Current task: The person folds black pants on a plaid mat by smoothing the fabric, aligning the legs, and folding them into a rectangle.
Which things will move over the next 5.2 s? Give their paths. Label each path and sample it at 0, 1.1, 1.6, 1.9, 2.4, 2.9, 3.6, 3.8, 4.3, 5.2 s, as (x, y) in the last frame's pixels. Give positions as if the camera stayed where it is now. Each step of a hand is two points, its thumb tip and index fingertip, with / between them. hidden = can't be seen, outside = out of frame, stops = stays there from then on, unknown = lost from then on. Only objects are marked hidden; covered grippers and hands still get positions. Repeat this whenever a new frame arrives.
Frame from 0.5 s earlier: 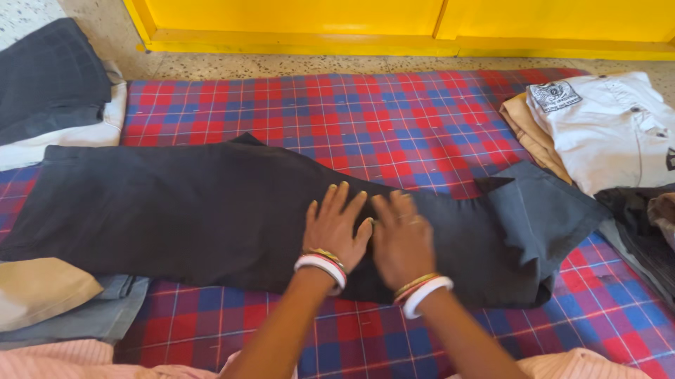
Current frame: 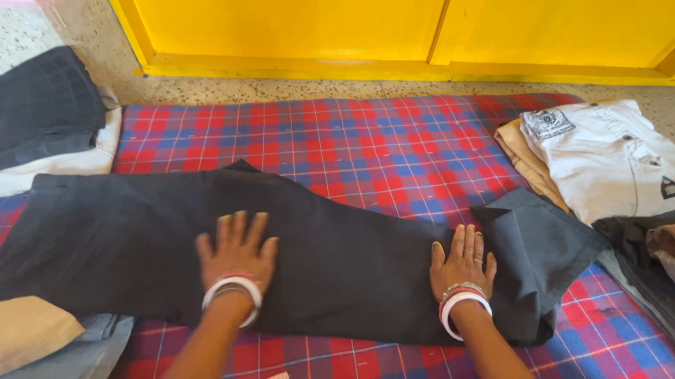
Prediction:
black pants: (290, 253) (290, 253) (290, 253) (292, 251) (272, 253) (236, 237) (231, 238) (231, 243) stops
left hand: (271, 241)/(259, 212) (309, 237)/(300, 206) (307, 289)/(292, 242) (323, 350)/(325, 267) (309, 307)/(340, 280) (210, 286)/(228, 255) (301, 260)/(293, 216) (302, 265)/(291, 220) (292, 236)/(272, 210) (285, 246)/(260, 203)
right hand: (437, 245)/(465, 226) (341, 267)/(358, 232) (403, 240)/(425, 212) (408, 246)/(409, 206) (405, 220)/(395, 206) (296, 200)/(300, 168) (398, 234)/(410, 203) (389, 224)/(411, 205) (301, 246)/(300, 231) (481, 243)/(486, 259)

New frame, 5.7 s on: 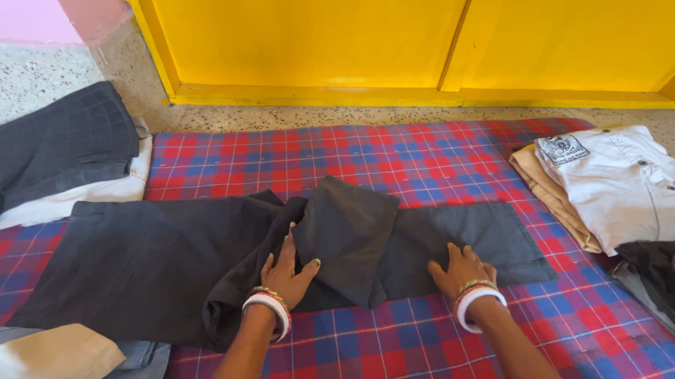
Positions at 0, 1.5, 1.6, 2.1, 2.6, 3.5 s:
black pants: (264, 263) (280, 264) (282, 265) (282, 264) (281, 265) (291, 265)
left hand: (316, 264)/(288, 223) (328, 311)/(330, 262) (336, 314)/(336, 272) (354, 295)/(350, 297) (350, 303)/(346, 301) (394, 315)/(380, 263)
right hand: (431, 264)/(455, 243) (532, 243)/(525, 247) (531, 248)/(523, 255) (537, 259)/(533, 268) (542, 263)/(540, 274) (550, 261)/(578, 261)

